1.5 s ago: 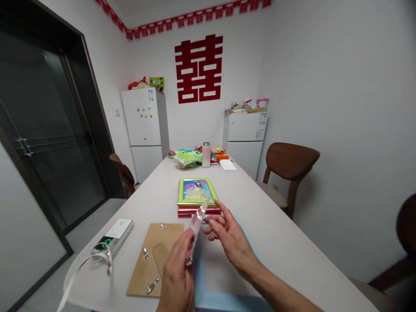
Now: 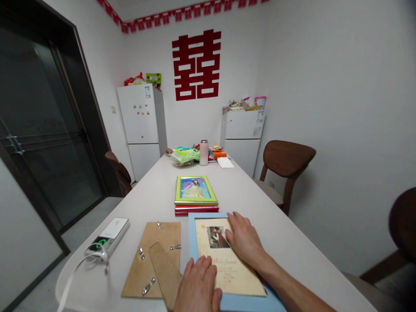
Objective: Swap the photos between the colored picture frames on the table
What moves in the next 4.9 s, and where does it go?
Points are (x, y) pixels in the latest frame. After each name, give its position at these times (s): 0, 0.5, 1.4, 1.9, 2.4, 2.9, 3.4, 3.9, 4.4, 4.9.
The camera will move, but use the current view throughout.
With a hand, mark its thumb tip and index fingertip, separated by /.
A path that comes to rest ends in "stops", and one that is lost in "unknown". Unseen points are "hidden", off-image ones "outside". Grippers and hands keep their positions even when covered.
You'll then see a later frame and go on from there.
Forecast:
light blue picture frame: (226, 258) (226, 258) (226, 258) (226, 258) (226, 258) (226, 258) (226, 258) (226, 244) (222, 243) (216, 244)
brown backing board with stand: (153, 258) (153, 258) (153, 258) (156, 260) (162, 245) (217, 252) (215, 250) (218, 250) (217, 250) (214, 248)
pink photo with cream insert sheet: (225, 256) (224, 257) (214, 255) (215, 257) (215, 257) hidden hidden hidden hidden hidden
left hand: (216, 293)/(220, 269) outside/(218, 271) outside/(223, 280) (140, 295)/(140, 262) (154, 285)/(152, 253) (209, 287)/(210, 267) (213, 291)/(209, 267) (227, 311)/(214, 288) outside/(212, 288) outside/(214, 293)
right hand: (230, 228)/(227, 215) (234, 235)/(230, 232) (212, 252)/(206, 232) (155, 304)/(159, 265) (188, 284)/(171, 253) (250, 283)/(227, 259) (241, 278)/(226, 257) (236, 242)/(228, 238) (235, 239)/(231, 245) (226, 282)/(217, 284)

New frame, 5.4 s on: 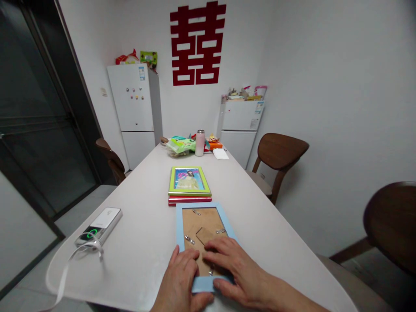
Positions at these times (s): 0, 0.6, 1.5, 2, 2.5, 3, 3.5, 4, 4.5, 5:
light blue picture frame: (205, 242) (205, 242) (206, 245) (235, 225) (277, 208) (257, 208) (248, 211) stops
brown backing board with stand: (205, 239) (204, 238) (204, 242) (227, 218) (243, 202) hidden hidden hidden hidden hidden
pink photo with cream insert sheet: hidden hidden hidden hidden hidden (256, 206) (247, 209) stops
lime green picture frame: (188, 180) (188, 180) (188, 180) (188, 180) (188, 180) (188, 180) (188, 180) (187, 189) (199, 218) (196, 249)
girl-in-dress photo with cream insert sheet: (188, 179) (188, 179) (188, 179) (188, 179) (188, 179) (188, 179) (188, 179) (187, 188) (203, 218) hidden
left hand: (207, 295)/(202, 280) (205, 297)/(201, 278) (204, 278)/(202, 273) (238, 269)/(228, 263) (278, 239)/(257, 217) (240, 222)/(238, 218) (215, 216)/(211, 208) (183, 202)/(185, 204) (193, 233)/(191, 219) (216, 300)/(223, 282)
right hand: (215, 279)/(202, 261) (193, 251)/(189, 247) (200, 208)/(202, 212) (235, 226)/(224, 226) unknown

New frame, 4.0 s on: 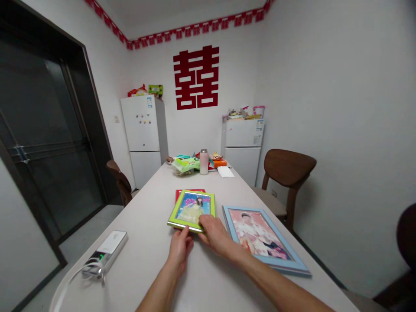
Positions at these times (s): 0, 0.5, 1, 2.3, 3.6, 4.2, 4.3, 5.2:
lime green picture frame: (193, 211) (205, 243) (203, 280) (203, 278) (202, 278) (203, 278) (202, 278) (207, 282)
brown backing board with stand: hidden hidden (202, 276) (201, 275) (201, 275) (201, 275) (201, 275) (194, 271)
girl-in-dress photo with cream insert sheet: (193, 209) (209, 243) hidden hidden hidden hidden hidden hidden
left hand: (189, 225)/(191, 226) (198, 259)/(195, 244) outside (185, 302)/(176, 261) (186, 303)/(176, 258) (187, 301)/(177, 257) (188, 302)/(177, 257) (180, 267)/(178, 253)
right hand: (203, 233)/(200, 226) (220, 225)/(219, 210) (223, 267)/(214, 249) (210, 265)/(203, 262) (194, 240)/(192, 241) (179, 265)/(182, 264) (181, 261)/(182, 260) (205, 283)/(198, 268)

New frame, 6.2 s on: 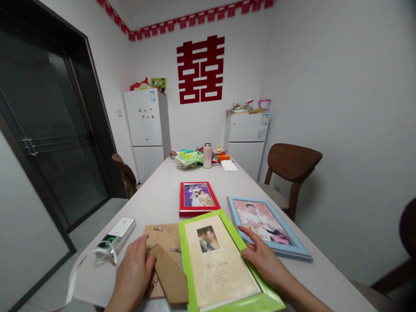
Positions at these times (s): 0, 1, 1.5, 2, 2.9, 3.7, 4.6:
lime green picture frame: (221, 261) (216, 259) (212, 260) stops
brown backing board with stand: (162, 259) (145, 251) (145, 251) (145, 251) (145, 251) (145, 251) (147, 262)
girl-in-dress photo with cream insert sheet: (218, 258) (175, 252) (178, 254) (180, 253) (222, 253) (212, 251) (213, 256)
left hand: (154, 253)/(152, 237) (154, 261)/(147, 241) (158, 263)/(154, 244) (187, 294)/(184, 255) (191, 257)/(182, 236) (203, 288)/(198, 257) (142, 293)/(141, 263)
right hand: (243, 252)/(237, 227) (237, 248)/(234, 232) (223, 248)/(218, 236) (194, 246)/(186, 242) (228, 232)/(221, 222) (223, 234)/(214, 226) (158, 297)/(157, 264)

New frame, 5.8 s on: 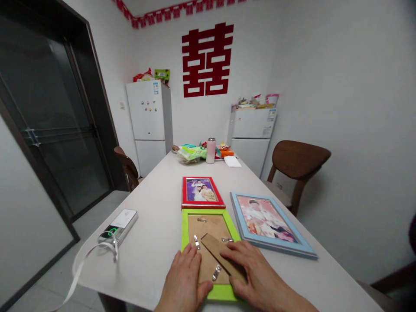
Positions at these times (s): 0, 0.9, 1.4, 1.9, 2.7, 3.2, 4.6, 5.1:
left hand: (206, 282)/(203, 255) (216, 307)/(206, 269) (211, 308)/(204, 264) (212, 306)/(205, 268) (211, 306)/(206, 275) (213, 310)/(206, 278) (216, 307)/(217, 282) (215, 308)/(215, 287)
right hand: (238, 279)/(219, 254) (231, 239)/(229, 246) (227, 274)/(215, 269) (221, 281)/(210, 272) (200, 253)/(197, 250) (203, 231)/(201, 231) (228, 280)/(218, 278) (214, 278)/(210, 279)

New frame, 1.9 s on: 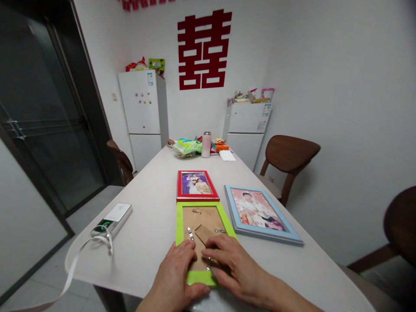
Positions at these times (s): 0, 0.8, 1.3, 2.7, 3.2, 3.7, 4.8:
lime green picture frame: (207, 241) (205, 241) (206, 241) (206, 240) (206, 239) (206, 240) (269, 201)
left hand: (204, 292)/(198, 257) (203, 292)/(199, 264) (205, 295)/(198, 267) (208, 292)/(209, 270) (207, 293)/(207, 274) (208, 294)/(208, 273) (249, 219)/(236, 199)
right hand: (213, 269)/(202, 261) (193, 243)/(190, 241) (197, 223)/(194, 223) (220, 267)/(210, 266) (206, 266)/(203, 267) (223, 258)/(210, 254) unknown

